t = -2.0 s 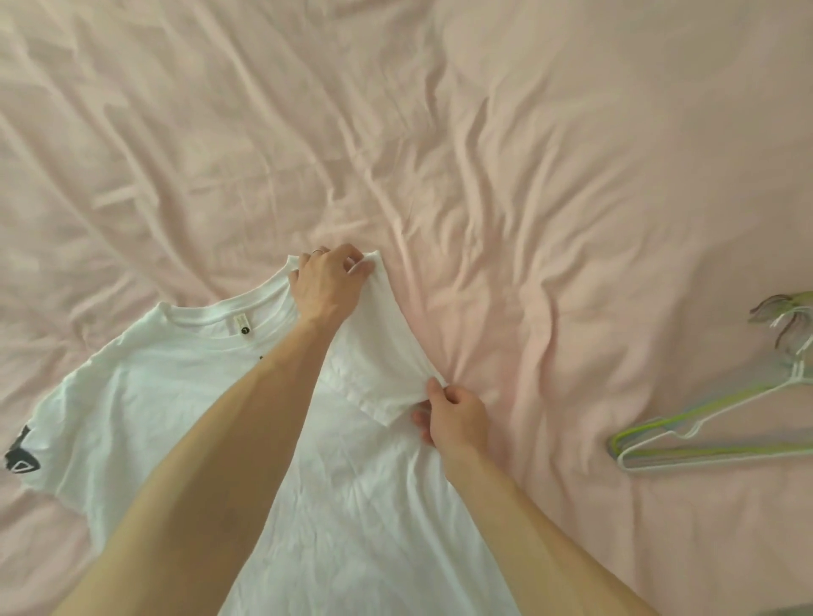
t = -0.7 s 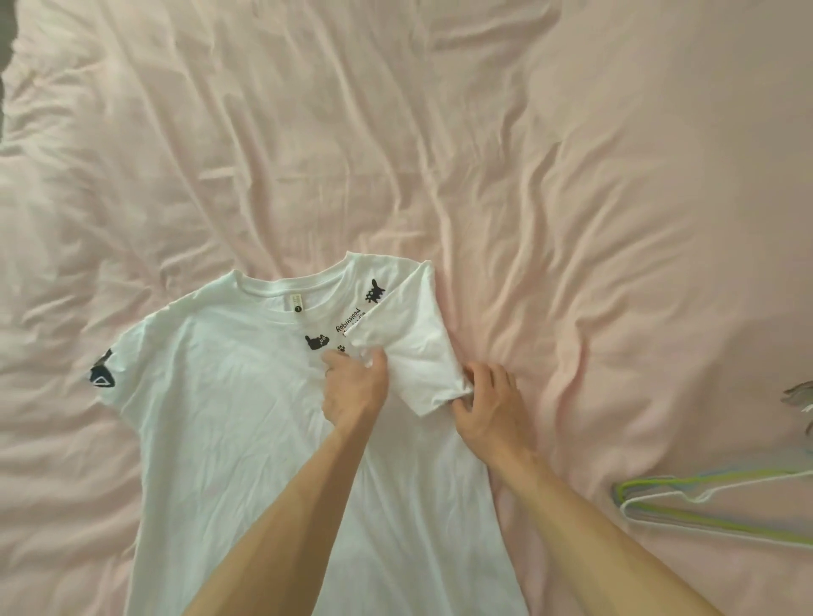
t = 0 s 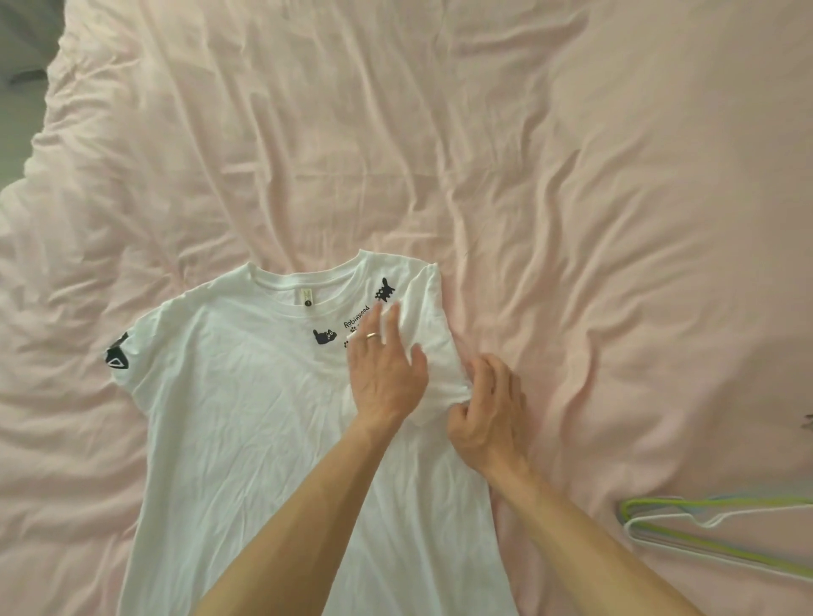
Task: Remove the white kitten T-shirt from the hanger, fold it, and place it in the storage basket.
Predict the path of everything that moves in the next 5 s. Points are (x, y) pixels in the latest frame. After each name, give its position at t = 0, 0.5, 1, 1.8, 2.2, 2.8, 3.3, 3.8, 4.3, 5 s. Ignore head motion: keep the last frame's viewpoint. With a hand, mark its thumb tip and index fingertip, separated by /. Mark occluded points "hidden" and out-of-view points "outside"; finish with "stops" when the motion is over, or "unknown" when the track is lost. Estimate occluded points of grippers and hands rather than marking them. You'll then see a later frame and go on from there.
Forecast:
white kitten T-shirt: (309, 438) (308, 424) (296, 459) (172, 431) (194, 430) (193, 428) (159, 436) (198, 439) (191, 449) (259, 464)
left hand: (414, 342)/(391, 302) (404, 319)/(405, 285) (191, 401)/(162, 367) (42, 360)/(78, 348) (72, 364)/(101, 357) (84, 371)/(89, 370) (79, 375)/(89, 375) (77, 406)/(88, 415) (84, 409)/(81, 416) (153, 403)/(144, 386)
right hand: (467, 403)/(471, 366) (451, 401)/(452, 381) (281, 378)/(285, 358) (125, 313)/(152, 327) (93, 337)/(140, 341) (85, 336)/(120, 308) (58, 296)/(63, 304) (84, 341)/(99, 329) (63, 342)/(47, 353) (217, 349)/(232, 325)

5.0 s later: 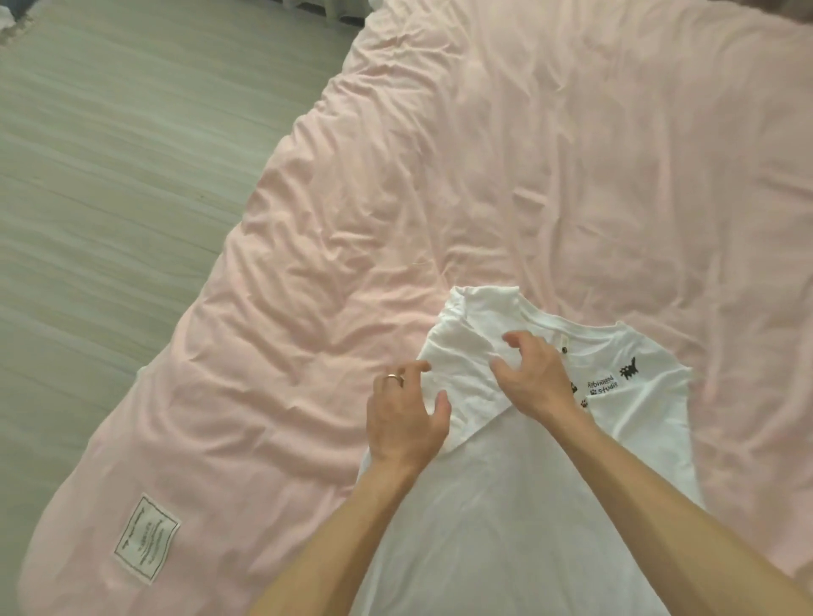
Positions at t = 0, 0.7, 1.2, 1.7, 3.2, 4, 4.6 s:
white kitten T-shirt: (521, 495) (502, 498) (522, 498) (525, 501) outside (598, 546) (552, 458)
left hand: (444, 392)/(430, 369) (415, 396)/(390, 386) (458, 393)/(458, 350) (456, 418)/(454, 379) outside (398, 398)/(384, 407) (410, 296)/(403, 312)
right hand: (494, 363)/(502, 343) (462, 302)/(476, 296) (517, 407)/(542, 375) (551, 457)/(567, 420) outside outside/(803, 549) (749, 422)/(734, 432)

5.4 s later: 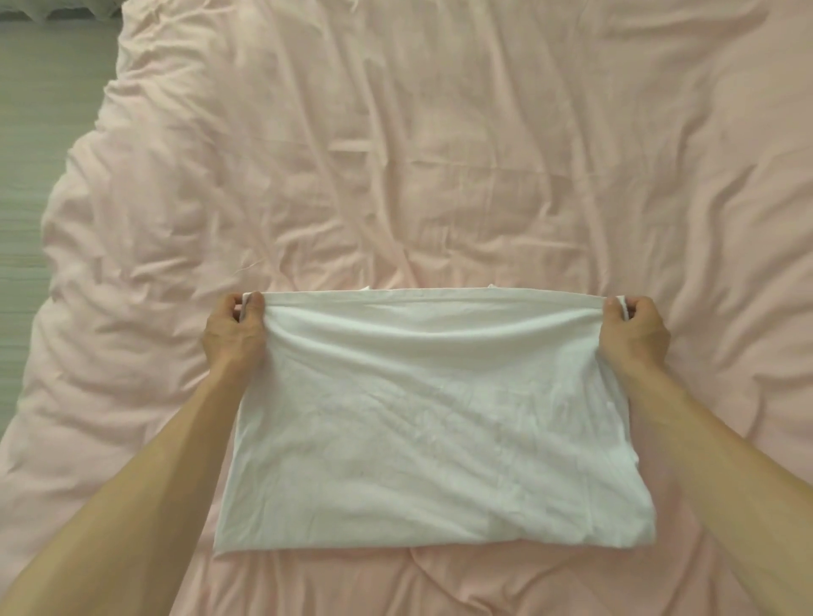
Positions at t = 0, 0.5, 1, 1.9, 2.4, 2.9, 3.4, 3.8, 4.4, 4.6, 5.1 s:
white kitten T-shirt: (432, 419) (431, 416) (423, 419) (458, 416) (458, 421) (416, 429) (318, 448) (299, 446) (302, 433) (317, 426) (331, 423)
left hand: (251, 293)/(254, 304) (401, 432)/(390, 383) (523, 535)/(514, 470) (625, 523)/(625, 536) (650, 554)/(637, 567) (540, 531)/(529, 543) (249, 532)/(261, 552) (227, 542)/(209, 584) (225, 490)/(211, 476) (250, 394)/(228, 366) (276, 302)/(286, 314)
right hand: (620, 298)/(621, 305) (461, 416)/(469, 370) (579, 493)/(590, 433) (603, 373)/(595, 375) (592, 362)/(596, 358) (551, 335)/(563, 312) (319, 318)/(336, 278) (264, 335)/(275, 301) (294, 334)/(320, 315) (384, 361)/(415, 350) (415, 318)/(425, 327)

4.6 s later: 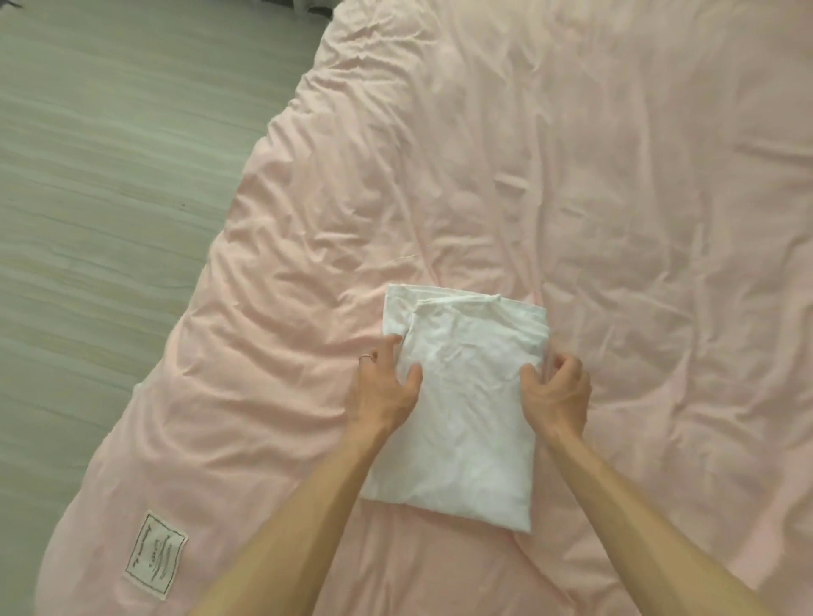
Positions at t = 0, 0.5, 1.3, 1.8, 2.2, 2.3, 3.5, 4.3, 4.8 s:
white kitten T-shirt: (460, 404) (464, 405) (463, 398) (454, 396) (459, 396) (461, 400) (484, 554) (478, 458) (483, 461)
left hand: (417, 362)/(395, 334) (446, 293)/(445, 305) (425, 291)/(426, 280) (404, 361)/(404, 325) (403, 438)/(378, 435) (405, 441)/(393, 443) outside (400, 405)/(395, 421) (478, 452)/(477, 410)
right hand: (528, 365)/(549, 364) (550, 338)/(553, 347) (550, 337)/(567, 336) (516, 416)/(543, 396) (508, 474)/(521, 487) (521, 473)/(516, 489) outside (570, 430)/(565, 446) (508, 444)/(518, 410)

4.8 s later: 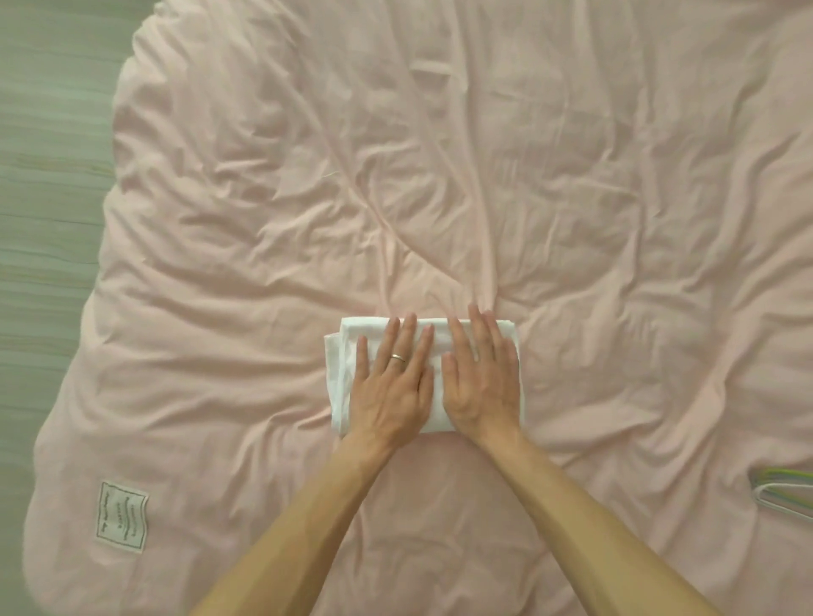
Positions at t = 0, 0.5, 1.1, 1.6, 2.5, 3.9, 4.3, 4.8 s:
white kitten T-shirt: (429, 375) (425, 374) (437, 364) (340, 472) outside outside outside outside
left hand: (423, 367)/(418, 327) (357, 362)/(331, 330) (385, 357)/(379, 365) (227, 560)/(248, 560) outside outside outside unknown
right hand: (452, 354)/(460, 319) (490, 364)/(509, 332) (503, 333)/(495, 336) (396, 413)/(408, 421) outside outside outside outside

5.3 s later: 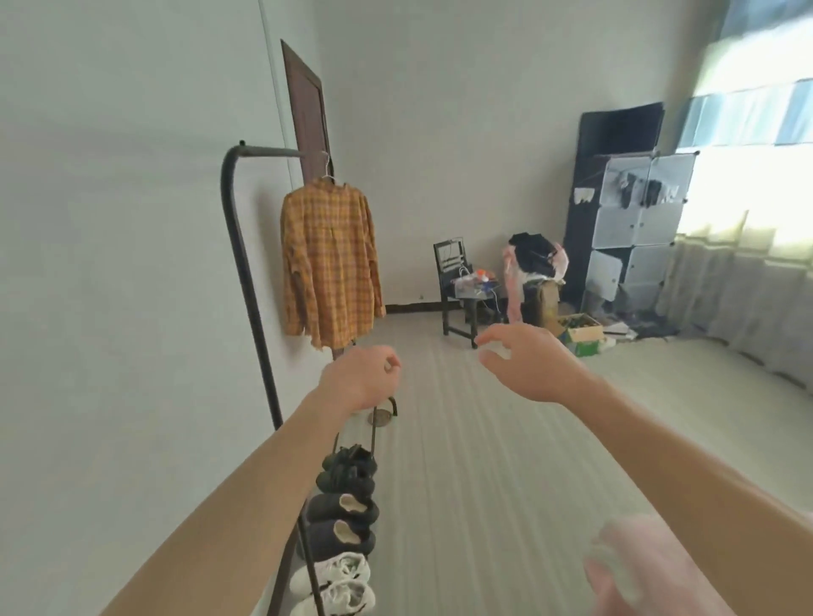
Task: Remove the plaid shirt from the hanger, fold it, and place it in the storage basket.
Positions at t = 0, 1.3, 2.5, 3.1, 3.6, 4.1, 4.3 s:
orange plaid shirt: (333, 264) (333, 264) (328, 251) (329, 243) (382, 244) (481, 284) (539, 298)
white wire hanger: (327, 175) (327, 175) (328, 173) (330, 166) (383, 170) (476, 208) (533, 212)
left hand: (397, 365)/(401, 365) (397, 208)/(398, 205) (323, 165)/(316, 147) (319, 167)/(313, 148) (343, 179)/(338, 165) (454, 223)/(458, 215) (513, 233)/(519, 224)
right hand: (483, 349)/(475, 341) (433, 205)/(430, 196) (345, 179)/(346, 165) (348, 168)/(351, 177) (397, 174)/(403, 185) (492, 216)/(498, 228) (554, 224)/(558, 238)

